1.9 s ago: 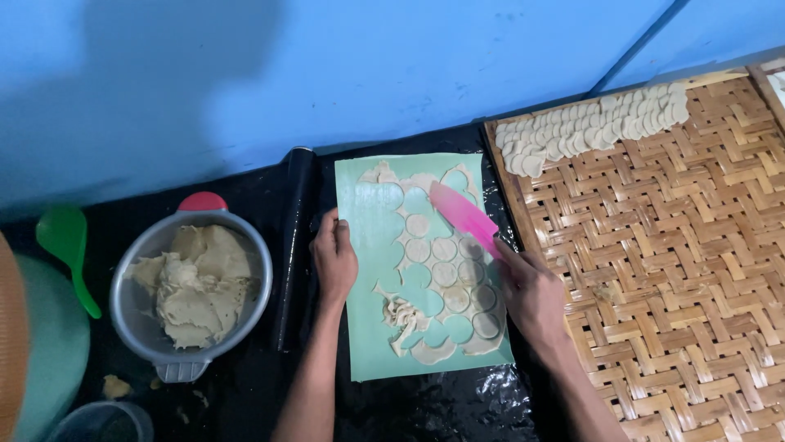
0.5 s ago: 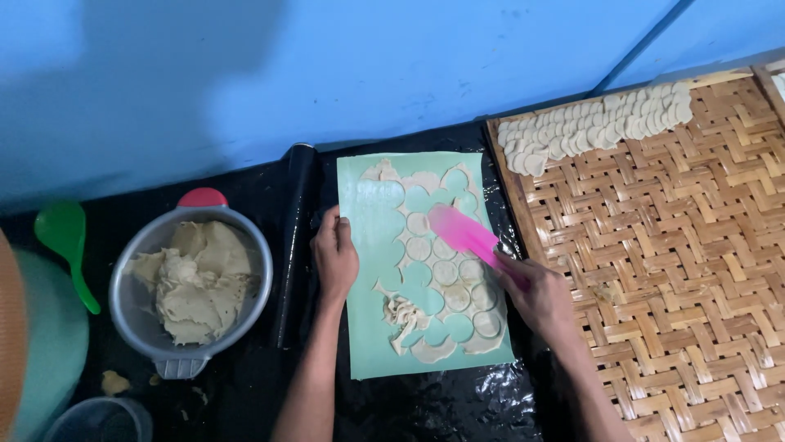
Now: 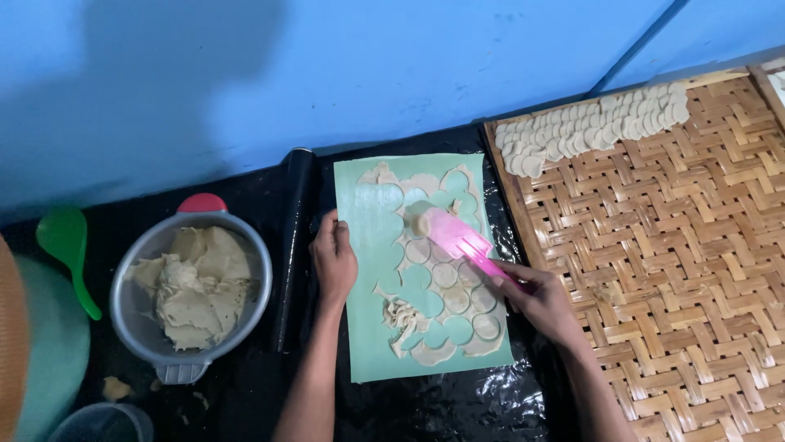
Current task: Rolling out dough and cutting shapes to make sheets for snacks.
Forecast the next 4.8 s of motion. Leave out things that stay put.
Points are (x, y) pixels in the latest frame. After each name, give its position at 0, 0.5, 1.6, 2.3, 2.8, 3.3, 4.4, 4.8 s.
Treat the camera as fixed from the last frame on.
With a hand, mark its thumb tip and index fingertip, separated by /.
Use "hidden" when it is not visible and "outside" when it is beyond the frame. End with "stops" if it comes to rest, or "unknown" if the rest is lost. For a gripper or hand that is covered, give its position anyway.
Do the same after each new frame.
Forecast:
pink plastic spatula: (462, 243) (578, 200) (511, 228) (448, 251) (420, 290) (444, 278) (417, 303) (465, 263)
round dough cutout: (421, 226) (553, 165) (538, 162) stops
right hand: (496, 284)/(492, 266) (587, 245)/(596, 232) (546, 274)/(549, 248) (482, 300)/(481, 272) (472, 333)/(454, 302) (483, 330)/(478, 299) (477, 342)/(458, 309) (499, 322)/(496, 292)

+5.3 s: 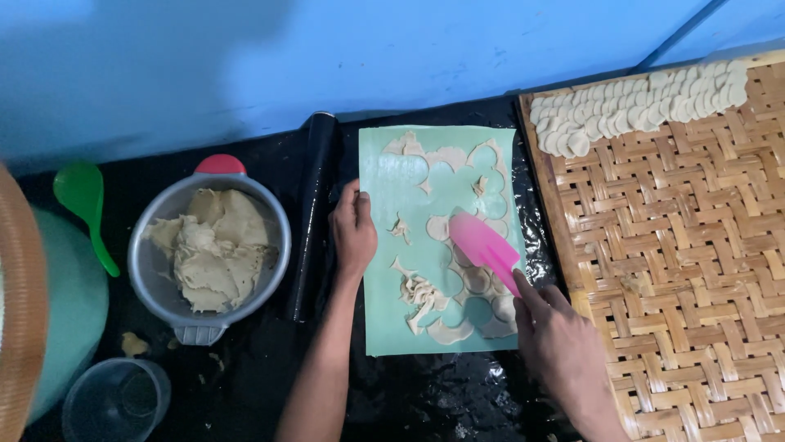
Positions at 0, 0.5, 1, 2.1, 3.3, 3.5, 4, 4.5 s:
pink plastic spatula: (486, 248) (491, 244) (480, 248) (516, 245) (579, 207) (624, 191) (628, 191) (616, 194)
round dough cutout: (438, 227) (438, 227) (437, 228) (465, 217) (552, 168) (605, 150) stops
right hand: (518, 305)/(517, 271) (525, 297)/(524, 267) (520, 299)/(517, 273) (552, 294)/(555, 274) (591, 267)/(594, 247) (629, 245)/(638, 227) (635, 241)/(646, 223) (627, 256)/(637, 232)

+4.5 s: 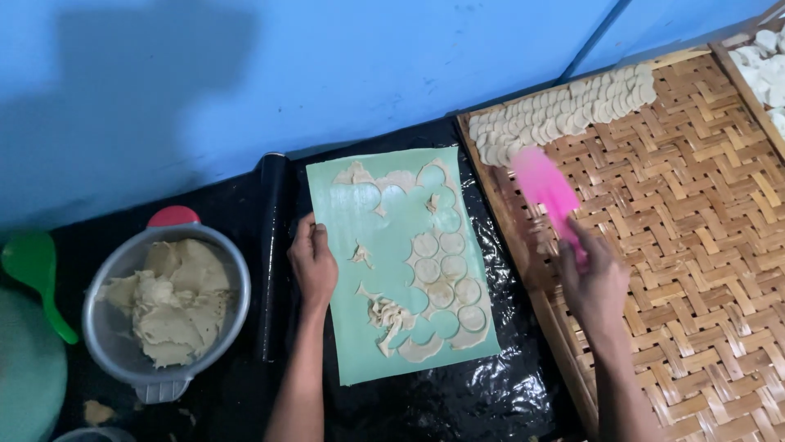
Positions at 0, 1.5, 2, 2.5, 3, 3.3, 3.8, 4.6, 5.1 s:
pink plastic spatula: (548, 189) (468, 256) (465, 249) (493, 218) (574, 165) (577, 183) (545, 208) (472, 241) (471, 245)
round dough cutout: (426, 244) (426, 244) (423, 235) (458, 192) (547, 132) (540, 150) stops
right hand: (567, 244)/(571, 221) (505, 296)/(504, 271) (504, 294)/(507, 276) (525, 271)/(519, 254) (586, 213)/(592, 197) (588, 226)/(595, 211) (568, 261)/(574, 241) (504, 291)/(502, 263) (514, 302)/(508, 272)

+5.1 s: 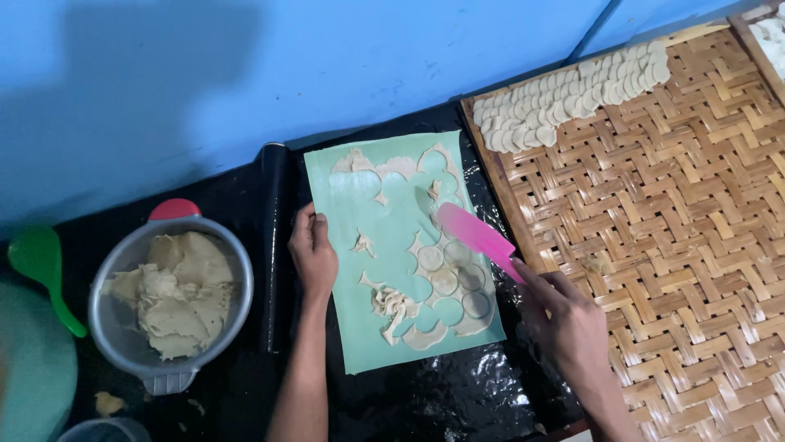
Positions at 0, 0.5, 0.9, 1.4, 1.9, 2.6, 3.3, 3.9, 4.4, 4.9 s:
pink plastic spatula: (476, 235) (478, 251) (463, 223) (508, 240) (502, 237) (500, 238) (508, 222) (585, 158) (598, 161) (536, 208)
round dough cutout: (455, 231) (455, 231) (455, 231) (455, 231) (455, 231) (455, 231) (467, 205) (563, 129) (557, 134) (557, 134)
left hand: (321, 217)/(323, 204) (320, 217)/(324, 204) (321, 216)/(324, 204) (320, 217)/(323, 204) (321, 217)/(322, 204) (320, 217)/(323, 205) (318, 220)/(321, 208) (320, 222)/(322, 209) (320, 222)/(323, 208) (337, 227)/(338, 208)
right hand: (521, 292)/(515, 262) (518, 299)/(513, 270) (507, 274)/(502, 248) (542, 291)/(545, 265) (535, 283)/(535, 257) (540, 280)/(539, 256) (545, 270)/(538, 255) (598, 208)/(604, 194) (609, 212)/(617, 190) (564, 268)/(570, 238)

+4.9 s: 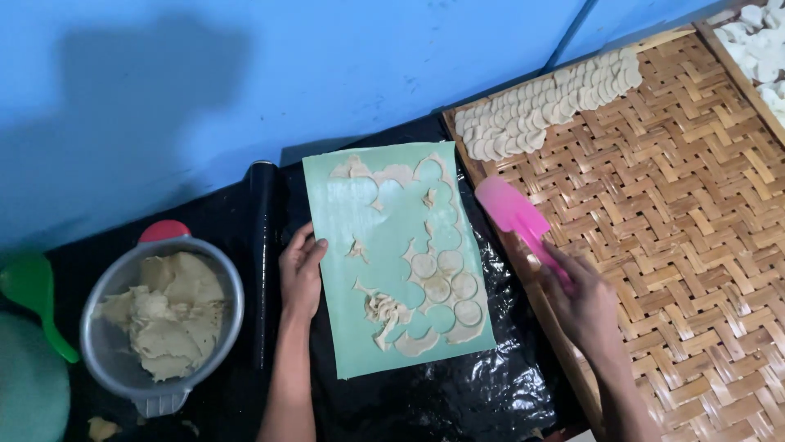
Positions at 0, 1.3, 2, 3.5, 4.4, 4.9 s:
pink plastic spatula: (515, 212) (477, 255) (472, 250) (574, 153) (531, 203) (495, 263)
green plastic sheet: (396, 258) (381, 242) (381, 242) (381, 247) (390, 242) (380, 226)
round dough cutout: (450, 262) (450, 262) (427, 246) (542, 127) stops
left hand: (325, 242)/(325, 224) (311, 226)/(301, 204) (310, 225)/(300, 203) (312, 227)/(304, 205) (318, 237)/(313, 205) (308, 223)/(304, 206)
right hand: (547, 269)/(550, 240) (520, 296)/(518, 272) (518, 292)/(510, 276) (588, 202)/(593, 190) (560, 256)/(562, 234) (536, 312)/(533, 283)

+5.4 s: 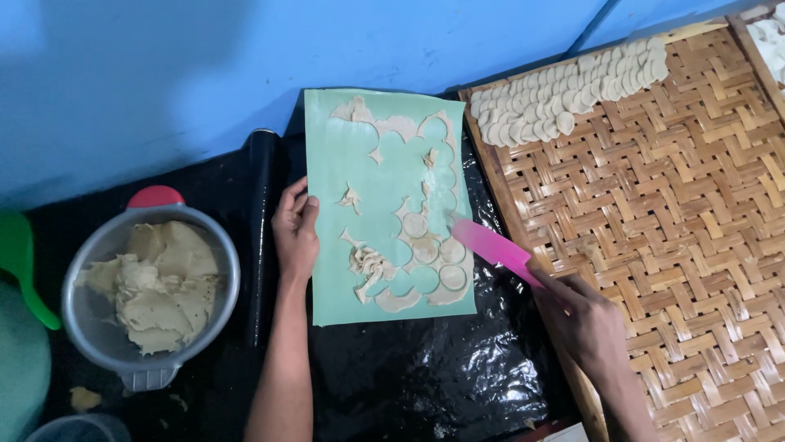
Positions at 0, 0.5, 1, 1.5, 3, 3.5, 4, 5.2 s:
pink plastic spatula: (494, 248) (502, 246) (483, 265) (475, 262) (500, 259) (497, 259) (491, 260) (603, 148)
round dough cutout: (451, 250) (451, 250) (451, 250) (451, 250) (451, 250) (451, 250) (447, 251) (585, 117)
right hand: (538, 294)/(534, 266) (539, 297)/(540, 267) (531, 313)/(526, 288) (524, 312)/(518, 283) (543, 305)/(542, 279) (539, 301)/(538, 274) (537, 305)/(534, 288) (611, 195)/(621, 180)

